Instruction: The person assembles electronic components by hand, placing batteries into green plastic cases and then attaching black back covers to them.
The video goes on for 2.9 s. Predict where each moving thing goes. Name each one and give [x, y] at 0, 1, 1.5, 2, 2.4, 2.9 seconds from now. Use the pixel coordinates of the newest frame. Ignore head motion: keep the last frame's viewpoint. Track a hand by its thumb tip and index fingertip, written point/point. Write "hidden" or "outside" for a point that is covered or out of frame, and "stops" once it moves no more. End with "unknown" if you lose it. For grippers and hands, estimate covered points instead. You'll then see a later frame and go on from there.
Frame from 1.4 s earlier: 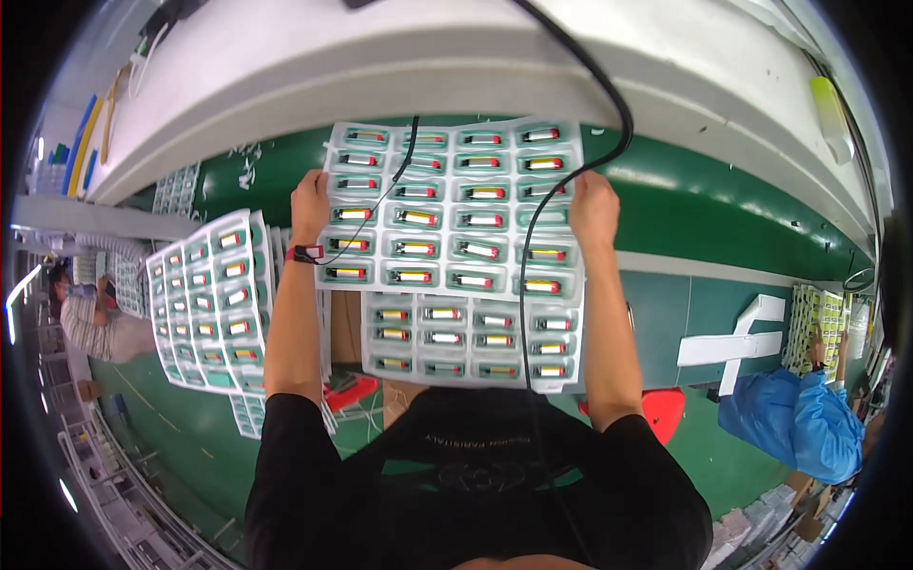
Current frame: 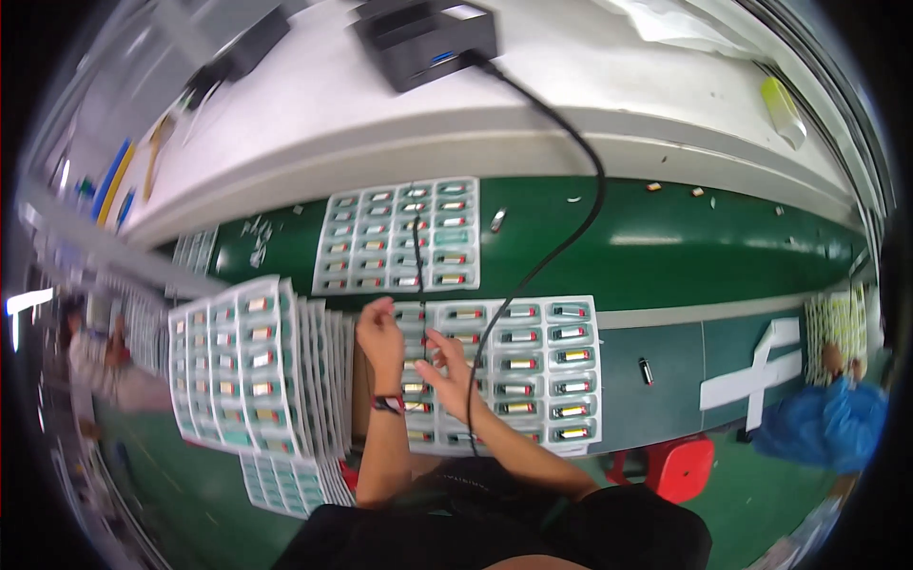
left hand: [378, 312]/[382, 301] [315, 529]/[315, 526] [382, 536]/[387, 519] [423, 530]/[431, 518] [434, 529]/[432, 516] [439, 521]/[434, 509]
right hand: [420, 365]/[429, 330] [485, 558]/[452, 559] [386, 519]/[380, 518] [362, 466]/[365, 470] [342, 444]/[337, 450] [348, 437]/[335, 445]

